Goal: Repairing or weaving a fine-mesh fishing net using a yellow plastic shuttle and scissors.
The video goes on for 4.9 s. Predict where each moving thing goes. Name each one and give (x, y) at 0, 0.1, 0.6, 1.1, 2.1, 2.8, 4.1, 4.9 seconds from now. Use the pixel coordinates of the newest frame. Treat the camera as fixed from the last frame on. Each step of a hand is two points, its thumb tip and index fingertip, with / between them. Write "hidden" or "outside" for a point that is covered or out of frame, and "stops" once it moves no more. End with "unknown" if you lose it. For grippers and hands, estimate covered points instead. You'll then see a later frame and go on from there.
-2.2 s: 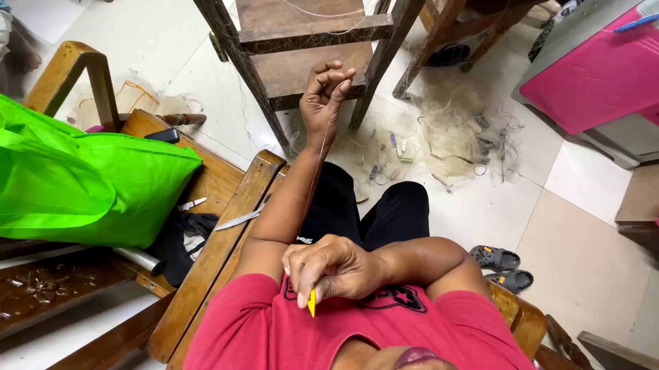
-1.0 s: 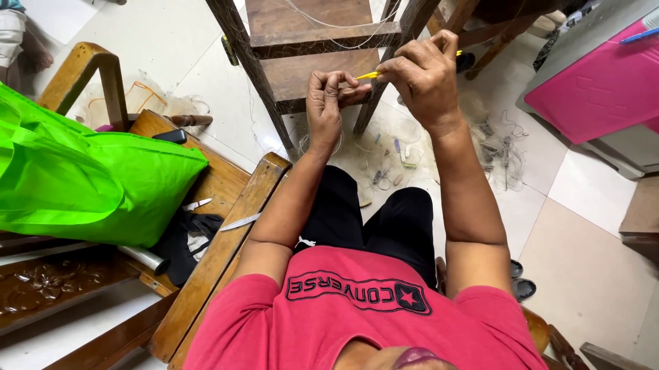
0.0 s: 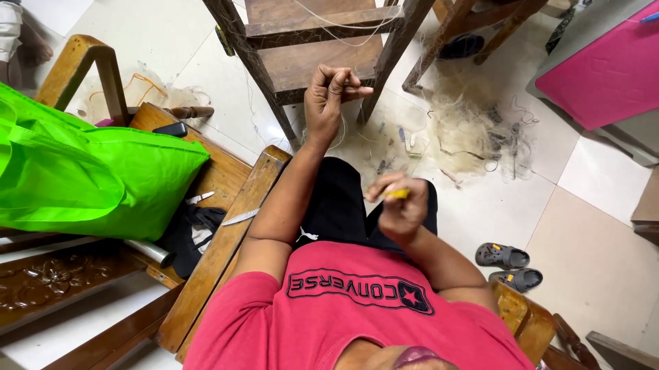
yellow plastic netting shuttle: (398, 193) (405, 170) (394, 207) (246, 94) (287, 216) (319, 231) (414, 244) (367, 242)
fine-mesh translucent fishing net: (335, 49) (337, 50) (338, 49) (338, 21) (335, 21) (337, 47) (333, 48) (331, 51)
left hand: (341, 76)/(347, 80) (343, 77)/(348, 82) (341, 74)/(351, 67) (353, 63)/(338, 42) (346, 69)/(331, 39) (351, 98)/(343, 68) (354, 96)/(345, 67) (350, 107)/(345, 89)
right hand: (391, 196)/(392, 194) (403, 170)/(406, 164) (372, 201)/(363, 191) (238, 92)/(216, 53) (286, 208)/(261, 194) (306, 221)/(290, 211) (384, 223)/(374, 219) (339, 244)/(330, 220)

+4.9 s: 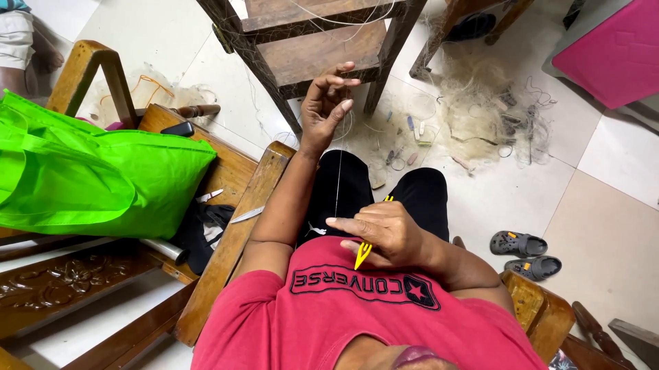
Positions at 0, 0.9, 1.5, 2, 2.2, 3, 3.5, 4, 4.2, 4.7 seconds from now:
yellow plastic netting shuttle: (369, 241) (400, 102) (392, 86) (341, 92) (339, 94) (405, 165) (451, 222) (427, 214) (411, 145) (385, 72)
left hand: (349, 102)/(343, 84) (338, 96)/(336, 106) (329, 93)/(333, 103) (329, 87)/(331, 93) (331, 91)/(332, 96) (344, 93)/(345, 99) (358, 93)/(348, 77) (360, 85)/(355, 76) (341, 79)/(341, 83) (329, 78)/(329, 85)
right hand: (341, 243)/(331, 219) (381, 100)/(383, 88) (371, 88)/(373, 78) (358, 85)/(361, 77) (341, 100)/(338, 78) (391, 167)/(384, 156) (415, 199)/(406, 198) (391, 189)/(383, 190) (433, 168)/(397, 100) (376, 57)/(384, 42)

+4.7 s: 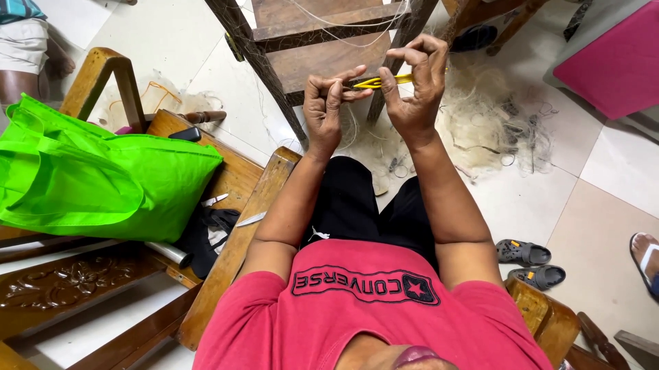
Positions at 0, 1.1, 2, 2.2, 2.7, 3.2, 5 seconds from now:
yellow plastic netting shuttle: (391, 80) (427, 155) (400, 214) (393, 212) (380, 219) (404, 183) hidden
fine-mesh translucent fishing net: (335, 51) (337, 48) (331, 29) (323, 27) (320, 32) (320, 36) (334, 44)
left hand: (337, 85)/(336, 92) (341, 85)/(339, 79) (344, 82)/(334, 54) (343, 60)/(320, 34) (333, 56)/(306, 36) (349, 65)/(328, 47) (350, 80)/(360, 57)
right hand: (383, 65)/(391, 51) (417, 161)/(426, 147) (379, 213)/(375, 209) (367, 213)/(363, 208) (363, 211)/(351, 212) (382, 175)/(370, 172) unknown

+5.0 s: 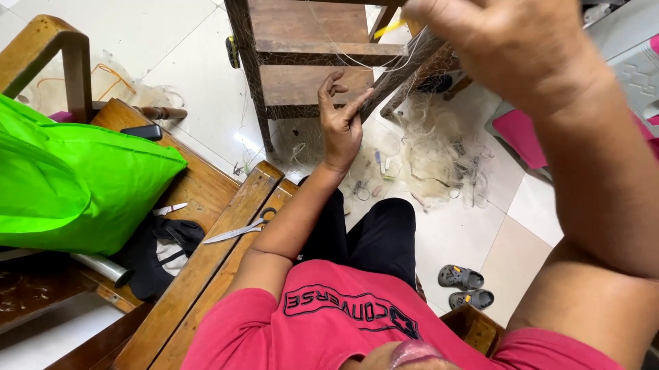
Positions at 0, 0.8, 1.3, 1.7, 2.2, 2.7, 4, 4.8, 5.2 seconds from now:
yellow plastic netting shuttle: hidden (418, 57) (382, 72) (326, 111) (256, 290) (275, 288) (365, 111) (448, 167) (442, 192)
left hand: (351, 104)/(369, 85) (365, 105)/(374, 95) (363, 107)/(373, 100) (349, 110)/(349, 89) (359, 109)/(369, 107) (322, 115)/(335, 103) (333, 113)/(338, 116) (353, 114)/(352, 119) (341, 108)/(342, 96)

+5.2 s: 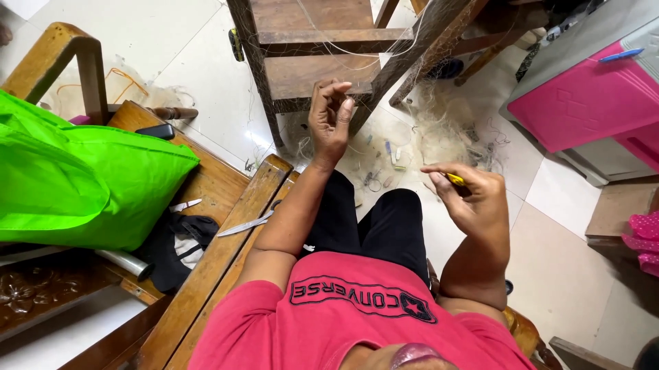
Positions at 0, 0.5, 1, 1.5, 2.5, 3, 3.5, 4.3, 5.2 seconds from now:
yellow plastic netting shuttle: (456, 180) (482, 191) (411, 230) (429, 223) (433, 90) (412, 90) (370, 93) (435, 194) (392, 221)
fine-mesh translucent fishing net: (340, 62) (338, 63) (343, 64) (349, 56) (353, 55) (352, 56) (351, 59) (361, 66) (344, 60)
left hand: (350, 98)/(350, 86) (351, 99)/(346, 87) (360, 103)/(357, 94) (366, 93)/(362, 93) (363, 89)/(366, 102) (363, 91)/(368, 100) (360, 97)/(361, 102) (373, 95)/(370, 104) (350, 83)/(359, 85)
right hand: (429, 176)/(424, 170) (444, 177)/(441, 173) (378, 221)/(372, 220) (395, 212)/(391, 211) (446, 87)/(426, 58) (390, 75)/(409, 60) (364, 95)/(375, 77) (437, 194)/(419, 193) (374, 208)/(368, 205)

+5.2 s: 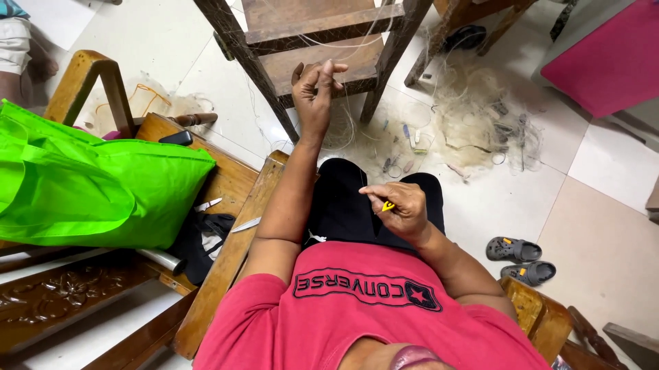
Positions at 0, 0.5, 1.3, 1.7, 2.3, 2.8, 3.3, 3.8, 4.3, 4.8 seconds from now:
yellow plastic netting shuttle: (388, 206) (383, 206) (398, 149) (393, 109) (396, 66) (375, 69) (332, 75) (414, 169) (412, 152) (415, 179)
left hand: (332, 67)/(344, 68) (321, 72)/(348, 76) (345, 82)/(351, 75) (345, 73)/(360, 78) (334, 65)/(363, 80) (334, 68)/(362, 82) (333, 72)/(351, 79) (339, 66)/(366, 79) (337, 65)/(364, 81) (355, 64)/(361, 82)
right hand: (369, 193)/(363, 191) (360, 195)/(353, 192) (358, 144)/(349, 131) (402, 122)/(361, 83) (369, 46)/(373, 34) (365, 53)/(374, 30) (329, 78)/(329, 66) (409, 172)/(416, 166) (392, 151)/(396, 129) (386, 159)/(381, 155)

